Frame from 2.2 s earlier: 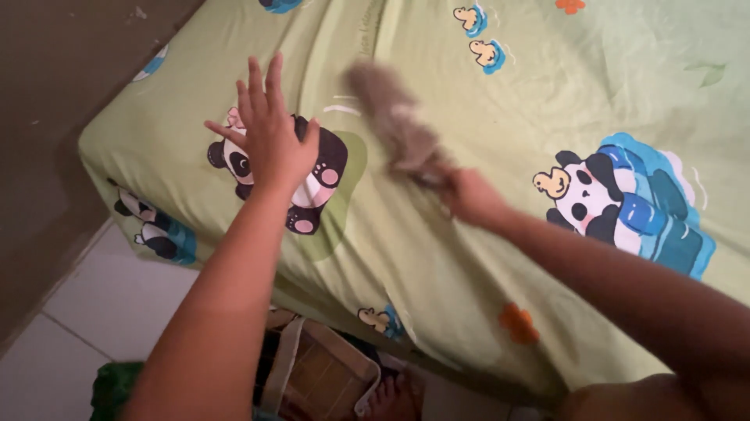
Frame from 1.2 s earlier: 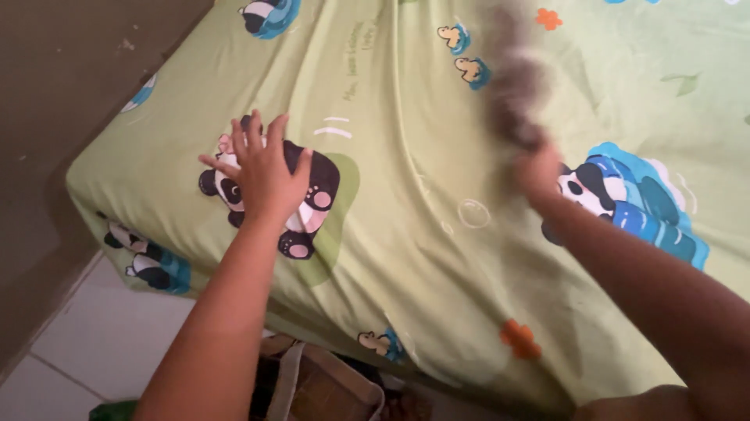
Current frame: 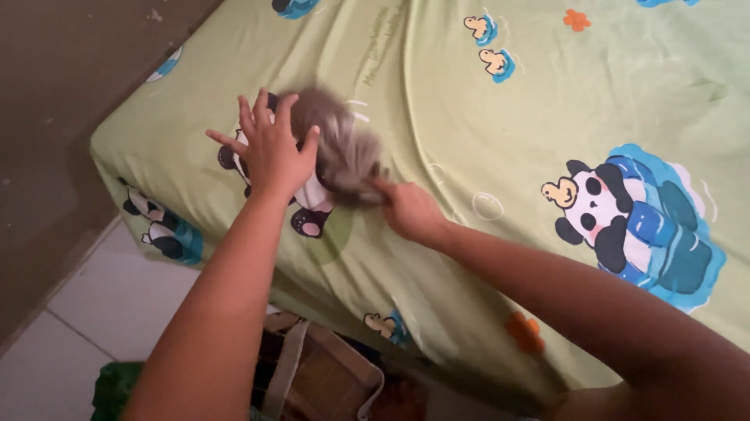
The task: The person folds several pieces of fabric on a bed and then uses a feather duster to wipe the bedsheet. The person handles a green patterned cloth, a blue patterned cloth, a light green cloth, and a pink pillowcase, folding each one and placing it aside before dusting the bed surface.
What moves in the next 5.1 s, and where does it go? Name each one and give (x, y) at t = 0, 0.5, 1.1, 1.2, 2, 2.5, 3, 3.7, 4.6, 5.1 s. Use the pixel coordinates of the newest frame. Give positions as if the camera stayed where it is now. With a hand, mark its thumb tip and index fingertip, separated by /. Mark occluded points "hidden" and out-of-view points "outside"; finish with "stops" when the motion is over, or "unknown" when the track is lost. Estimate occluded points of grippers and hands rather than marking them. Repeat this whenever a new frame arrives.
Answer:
brown feather duster: (342, 150) (382, 147) (433, 110) (404, 136) (574, 104) (401, 127) (346, 199) (625, 139) outside outside
left hand: (316, 135)/(294, 103) (315, 134)/(299, 112) (317, 140)/(300, 115) (318, 140)/(301, 114) (312, 146)/(300, 124) (314, 149)/(300, 125) (311, 142)/(298, 122) (390, 155)/(379, 126) (647, 252)/(651, 181) outside
right hand: (384, 216)/(362, 195) (458, 195)/(438, 174) (463, 189)/(447, 165) (447, 204)/(432, 183) (539, 166)/(541, 158) (464, 181)/(450, 159) (411, 219)/(389, 199) (624, 232)/(626, 233) outside outside

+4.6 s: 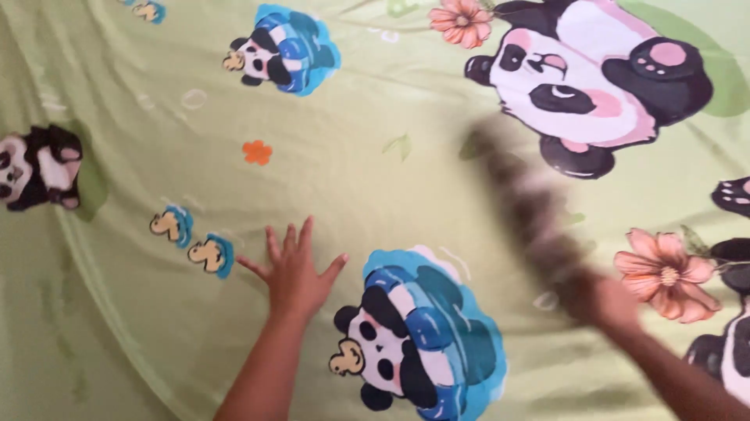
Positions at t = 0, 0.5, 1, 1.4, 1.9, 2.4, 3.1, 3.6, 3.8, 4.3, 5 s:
brown feather duster: (530, 208) (519, 285) (631, 295) (624, 328) outside (681, 266) (421, 218) (544, 201) (439, 267) (582, 303) outside
left hand: (346, 263)/(308, 218) (469, 227)/(450, 188) (558, 231)/(534, 193) (570, 245)/(540, 210) (516, 259)/(489, 231) (394, 269)/(365, 239) (296, 336)/(263, 308) (307, 311)/(272, 280) (356, 290)/(324, 259) (410, 265)/(383, 241) (724, 133)/(679, 128)
right hand: (588, 276)/(595, 272) (652, 324)/(646, 315) outside/(737, 364) outside/(749, 388) outside (639, 322)/(643, 317) (477, 277)/(470, 260) (540, 279)/(537, 259) (556, 309)/(546, 291) (718, 337)/(689, 309) outside

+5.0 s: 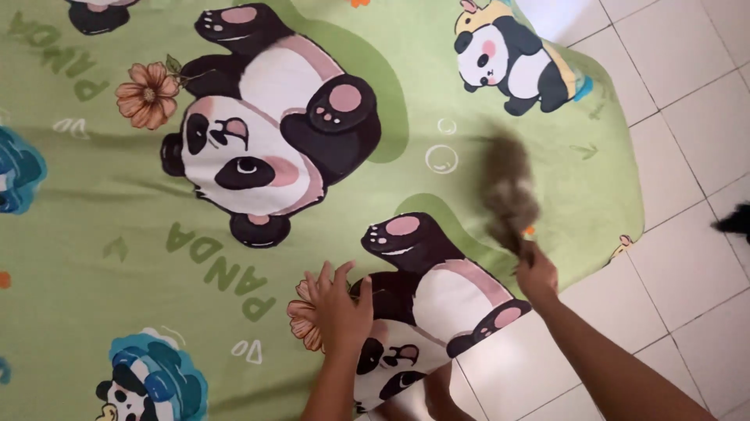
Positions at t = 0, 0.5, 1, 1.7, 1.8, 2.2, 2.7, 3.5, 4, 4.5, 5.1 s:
brown feather duster: (509, 193) (493, 186) (478, 211) (561, 92) (497, 140) (520, 101) (481, 170) (532, 19) (518, 75) (549, 82) outside
left hand: (367, 279)/(350, 265) (369, 243)/(353, 231) (422, 219)/(393, 206) (479, 214)/(453, 207) (477, 213)/(451, 207) (476, 209)/(450, 205) (462, 221)/(440, 220) (560, 57)/(527, 62) (569, 62)/(538, 72) (595, 113)/(566, 133) (573, 89)/(548, 112)
right hand: (518, 258)/(519, 246) (537, 236)/(536, 235) (553, 231)/(544, 216) (585, 160)/(576, 144) (573, 167)/(555, 156) (566, 155)/(554, 142) (565, 169)/(544, 165) (598, 43)/(590, 44) (588, 25)/(572, 31) (582, 2)/(576, 6) outside

